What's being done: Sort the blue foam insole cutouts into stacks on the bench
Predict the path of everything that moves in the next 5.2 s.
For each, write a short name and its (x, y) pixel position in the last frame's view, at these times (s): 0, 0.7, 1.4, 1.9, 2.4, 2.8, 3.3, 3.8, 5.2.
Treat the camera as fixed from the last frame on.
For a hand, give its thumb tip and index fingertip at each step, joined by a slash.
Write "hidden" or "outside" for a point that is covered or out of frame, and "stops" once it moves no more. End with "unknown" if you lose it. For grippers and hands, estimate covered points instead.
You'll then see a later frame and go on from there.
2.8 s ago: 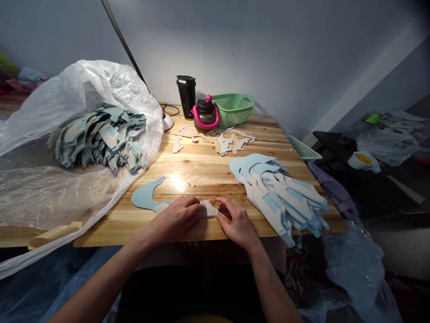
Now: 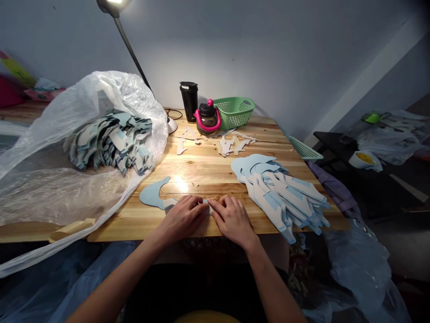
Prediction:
curved blue foam cutout: (160, 198) (152, 199) (152, 198) (157, 201) (150, 199) stops
small off-white adhesive patch: (207, 205) (195, 198) (184, 203) (182, 208) (187, 208) (197, 210) (196, 212) (195, 211) (193, 209)
tan backing paper strip: hidden hidden (176, 190) (114, 208) (108, 226) stops
left hand: (202, 212)/(208, 206) (188, 205)/(168, 181) (175, 199)/(172, 180) (123, 208)/(114, 189) (181, 209)/(184, 208) (188, 211)/(197, 204) (192, 213)/(196, 209) (193, 211)/(195, 214) (182, 216)/(186, 203)
right hand: (214, 212)/(208, 201) (200, 205)/(192, 199) (195, 207)/(192, 192) (193, 209)/(191, 195) (194, 211)/(193, 213) (198, 213)/(199, 213) (199, 208)/(199, 213) (197, 210)/(196, 214) (203, 210)/(205, 214)

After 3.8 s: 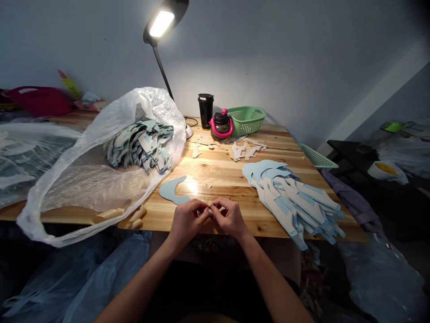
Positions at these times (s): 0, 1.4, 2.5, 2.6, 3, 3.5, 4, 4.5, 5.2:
small off-white adhesive patch: (210, 208) (208, 206) (198, 206) (198, 206) stops
left hand: (208, 208)/(210, 211) (198, 211)/(203, 200) (183, 206)/(181, 200) (184, 202)/(177, 196) (183, 195)/(180, 199) (181, 196)/(180, 198) (181, 196)/(179, 199) stops
right hand: (211, 208)/(210, 211) (217, 209)/(218, 212) (216, 204)/(206, 201) (212, 206)/(206, 203) (209, 211)/(204, 211) (208, 213)/(206, 208) (208, 212)/(207, 208) (207, 213)/(201, 210) (208, 213)/(203, 207)

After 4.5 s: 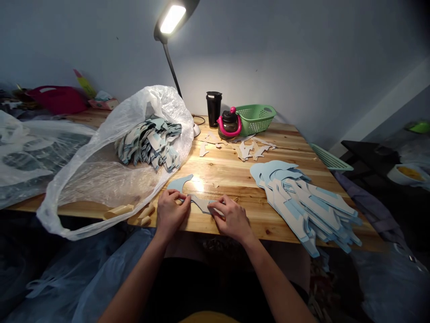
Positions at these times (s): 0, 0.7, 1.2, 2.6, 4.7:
stack of blue and white foam cutouts: (303, 202) (303, 202) (303, 202) (303, 202) (278, 203)
left hand: (188, 195)/(185, 199) (186, 197)/(184, 198) (187, 193)/(186, 195) (186, 193)/(185, 198) (268, 202)/(258, 188)
right hand: (214, 212)/(208, 209) (215, 213)/(210, 206) (214, 212)/(210, 205) (210, 213)/(210, 203) (280, 200)/(275, 202)

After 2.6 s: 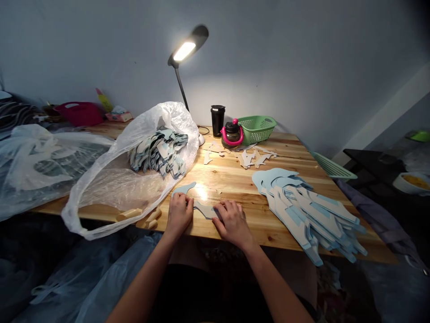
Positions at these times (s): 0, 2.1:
stack of blue and white foam cutouts: (307, 210) (280, 209)
left hand: (191, 199)/(189, 203) (269, 208)/(260, 194)
right hand: (214, 218)/(213, 209) (281, 206)/(276, 209)

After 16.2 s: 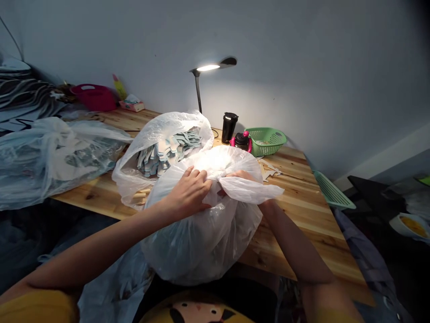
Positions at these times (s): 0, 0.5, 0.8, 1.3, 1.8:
knotted full white plastic bag: (202, 215) (195, 214) (194, 214) (192, 210) (203, 215)
left hand: (210, 205)/(205, 190) (199, 193)/(186, 182) (186, 194)/(181, 181) (184, 190)/(176, 176) (230, 259)/(230, 259)

